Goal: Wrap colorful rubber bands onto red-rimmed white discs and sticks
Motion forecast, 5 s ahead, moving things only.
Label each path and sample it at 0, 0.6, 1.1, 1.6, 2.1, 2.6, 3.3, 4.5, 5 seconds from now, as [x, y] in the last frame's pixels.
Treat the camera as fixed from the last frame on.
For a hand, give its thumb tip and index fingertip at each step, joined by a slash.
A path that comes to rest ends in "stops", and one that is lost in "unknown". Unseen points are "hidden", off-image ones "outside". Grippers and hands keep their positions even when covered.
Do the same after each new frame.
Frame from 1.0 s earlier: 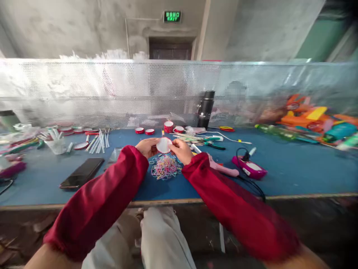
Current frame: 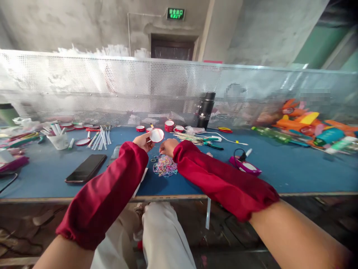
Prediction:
red-rimmed white disc with stick: [157, 135] [155, 136] [154, 134] [161, 144] [160, 148] [159, 152] stops
pink hot glue gun: [220, 164] [220, 164] [220, 164] [220, 164] [220, 164] [220, 164] [220, 164] [220, 151] [270, 187]
short thin string: hidden hidden hidden hidden hidden hidden [184, 154] [173, 199] [174, 209]
left hand: [152, 132]/[154, 133] [151, 132]/[153, 132] [151, 132]/[152, 132] [157, 142]/[158, 142] unknown
right hand: [162, 153]/[161, 152] [168, 147]/[167, 147] [161, 151]/[161, 150] [186, 147]/[184, 147] [188, 154]/[185, 154] [186, 156]/[183, 157] [185, 156]/[188, 151] [224, 159]/[223, 156] [272, 190]/[245, 186]

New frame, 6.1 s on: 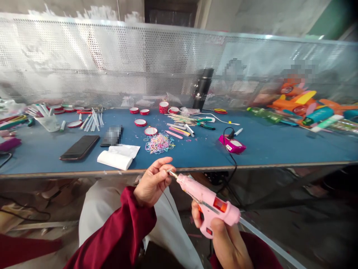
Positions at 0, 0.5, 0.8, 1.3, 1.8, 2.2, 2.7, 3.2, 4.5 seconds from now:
pink hot glue gun: [209, 203] [208, 202] [209, 201] [208, 201] [209, 199] [207, 200] [209, 201] [249, 167] [201, 143]
short thin string: [166, 181] [167, 181] [168, 180] [168, 180] [167, 180] [168, 180] [168, 180] [176, 174] [134, 106]
left hand: [168, 171]/[170, 159] [168, 171]/[170, 159] [169, 170]/[170, 159] [169, 170]/[171, 158] [168, 170]/[170, 158] [169, 169]/[171, 157] [169, 169]/[170, 157] [177, 168]/[177, 159] [127, 97]/[131, 90]
right hand: [212, 218]/[194, 213] [214, 216]/[195, 213] [214, 212]/[195, 208] [214, 214]/[195, 208] [214, 209]/[195, 205] [213, 210]/[196, 205] [215, 212]/[195, 210] [251, 176]/[228, 163] [200, 140]/[200, 133]

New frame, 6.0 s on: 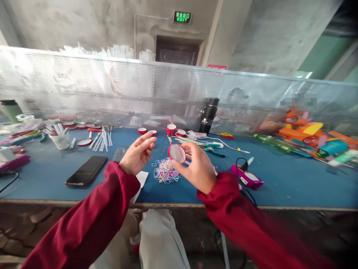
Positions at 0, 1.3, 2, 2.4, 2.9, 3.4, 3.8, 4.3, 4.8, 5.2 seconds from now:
red-rimmed white disc with stick: [177, 154] [184, 182] [183, 182] [183, 181] [186, 177] [181, 170] [179, 173] [193, 196] stops
short thin string: [153, 138] [170, 158] [170, 158] [170, 158] hidden hidden hidden hidden hidden hidden
left hand: [151, 140]/[152, 133] [171, 159]/[169, 148] [171, 159]/[170, 148] [171, 160]/[170, 148] [166, 158]/[167, 152] [178, 171]/[180, 167] [182, 171]/[180, 168] [195, 191]/[193, 190] [194, 192]/[192, 193] [196, 194]/[193, 194]
right hand: [173, 160]/[181, 146] [183, 193]/[193, 173] [182, 192]/[192, 173] [182, 191]/[192, 172] [183, 187]/[193, 170] [179, 176]/[188, 164] [188, 177]/[194, 160] [205, 166]/[189, 165] [204, 164]/[187, 163] [204, 166]/[190, 167]

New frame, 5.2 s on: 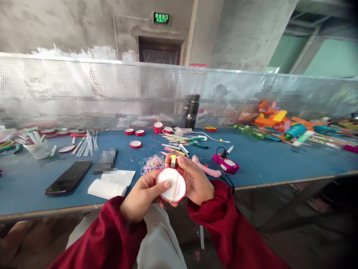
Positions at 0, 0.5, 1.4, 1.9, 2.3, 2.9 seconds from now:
red-rimmed white disc with stick: [171, 185] [171, 184] [169, 183] [169, 183] [161, 185] [159, 197]
left hand: [173, 181]/[173, 183] [174, 180]/[173, 184] [173, 180]/[170, 184] [172, 181]/[168, 184] [162, 182]/[164, 180] [161, 195]/[162, 191]
right hand: [179, 155]/[168, 158] [179, 155]/[166, 155] [170, 157]/[170, 159] [170, 158]/[171, 160] [180, 171]/[179, 159] [159, 210]/[169, 180]

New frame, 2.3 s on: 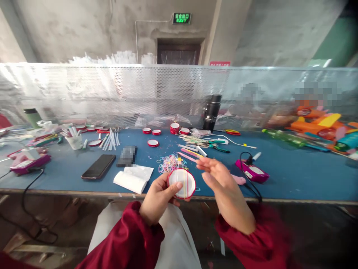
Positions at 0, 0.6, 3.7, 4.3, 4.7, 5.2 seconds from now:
red-rimmed white disc with stick: [182, 184] [180, 195] [209, 133] [179, 131] [175, 139] [173, 143]
left hand: [184, 181]/[184, 180] [183, 193]/[182, 190] [187, 140]/[191, 144] [169, 127]/[174, 131] [168, 127]/[170, 129] [170, 126]/[170, 132]
right hand: [202, 172]/[200, 161] [179, 207]/[191, 180] [208, 141]/[207, 124] [175, 139]/[182, 124] [173, 146]/[177, 131] [172, 149]/[173, 136]

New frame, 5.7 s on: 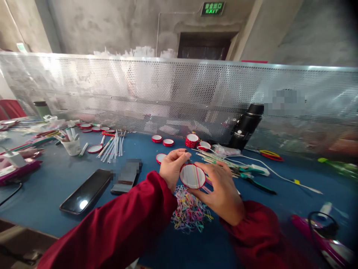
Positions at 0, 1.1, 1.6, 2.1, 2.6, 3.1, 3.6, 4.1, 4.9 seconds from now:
red-rimmed white disc with stick: [192, 176] [203, 166] [212, 161] [213, 161] [214, 160] [204, 164] [191, 173] [190, 174] [188, 177]
left hand: [191, 152]/[189, 157] [198, 160]/[197, 169] [168, 162]/[162, 152] [169, 164]/[164, 154] [173, 168]/[167, 157] [184, 152]/[184, 149] [190, 153]/[187, 157] [189, 154]/[185, 155] unknown
right hand: [188, 187]/[194, 165] [199, 173]/[210, 156] [204, 169]/[223, 152] [205, 169]/[224, 153] [207, 168]/[225, 152] [200, 172]/[213, 154] [190, 182]/[195, 162] [189, 182]/[194, 161] [187, 185]/[191, 163]

